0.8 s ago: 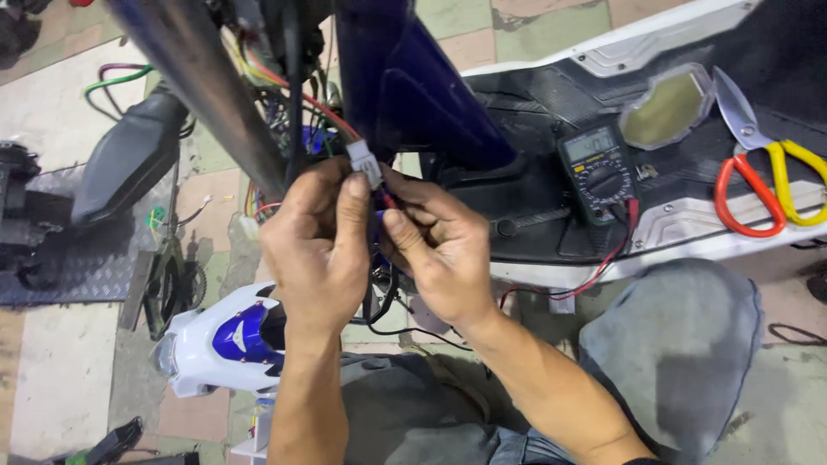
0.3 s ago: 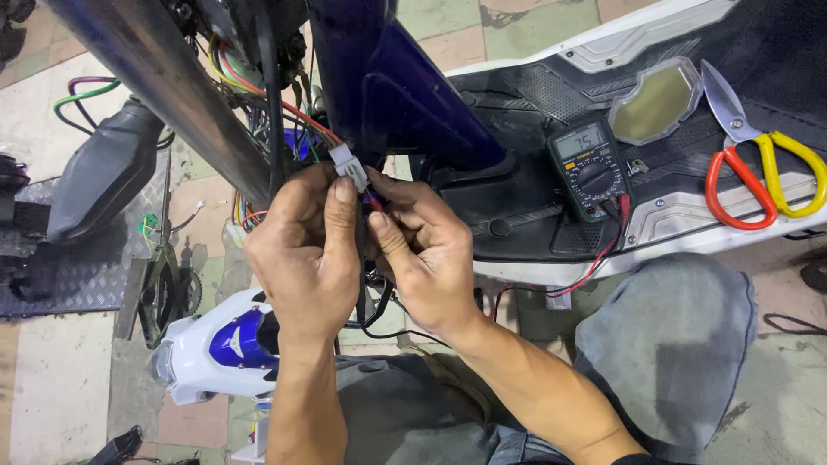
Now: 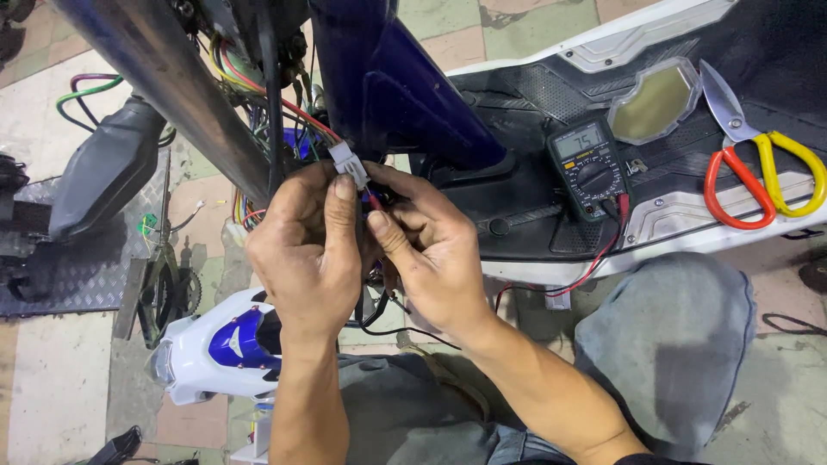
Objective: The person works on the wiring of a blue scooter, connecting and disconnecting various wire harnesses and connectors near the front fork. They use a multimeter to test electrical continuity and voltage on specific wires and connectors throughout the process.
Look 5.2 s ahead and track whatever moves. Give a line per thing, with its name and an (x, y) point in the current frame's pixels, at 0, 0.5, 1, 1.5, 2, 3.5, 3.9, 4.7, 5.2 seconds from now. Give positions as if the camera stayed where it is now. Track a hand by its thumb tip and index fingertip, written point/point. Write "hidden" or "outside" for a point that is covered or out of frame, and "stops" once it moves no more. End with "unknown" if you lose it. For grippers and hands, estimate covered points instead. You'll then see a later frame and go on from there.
white plastic wire connector: (348, 164) (351, 161) (354, 164) (353, 171) (353, 173) (332, 187) stops
multimeter test probes: (373, 201) (377, 200) (381, 200) (388, 201) (388, 203) (446, 317) (445, 309) (498, 296) (487, 297)
cream multi-pin harness connector: (236, 235) (236, 235) (236, 235) (236, 235) (236, 235) (236, 235) (244, 243) (208, 263) (208, 267)
left hand: (340, 173)/(345, 166) (344, 170)/(345, 167) (350, 175)/(351, 177) (350, 180)/(354, 185) (350, 183)/(352, 190) (209, 251)/(207, 227) (235, 258)/(236, 230) (204, 293)/(211, 253) (209, 291)/(213, 252)
right hand: (369, 209)/(365, 164) (372, 208)/(380, 167) (374, 211)/(383, 159) (376, 212)/(387, 153) (377, 213)/(386, 158) (439, 324)/(425, 315) (443, 314)/(436, 307) (491, 299)/(497, 292) (346, 325)/(359, 286)

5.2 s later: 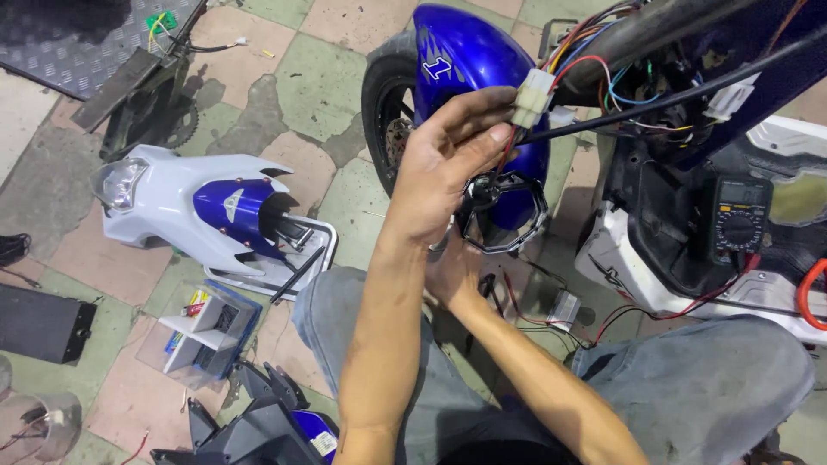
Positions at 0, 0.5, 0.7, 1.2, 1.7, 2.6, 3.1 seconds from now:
black instrument housing with ignition switch: (500, 211) (498, 202) (501, 206) (517, 231) (600, 250) (590, 259) (545, 262)
speedometer with blue dial and white case: (434, 237) (437, 245) (444, 241) (416, 208) (416, 208) (411, 240) (417, 237)
left hand: (509, 125)/(506, 87) (478, 143)/(481, 115) (469, 185)/(454, 181) (485, 265)/(488, 241) (419, 269)/(430, 240) (454, 256)/(369, 221) (460, 252)/(372, 222)
right hand: (416, 247)/(451, 218) (453, 233)/(466, 221) (453, 238)/(472, 214) (518, 259)/(537, 232) (583, 281)/(566, 300) (558, 288)/(551, 289) (593, 268)/(540, 301)

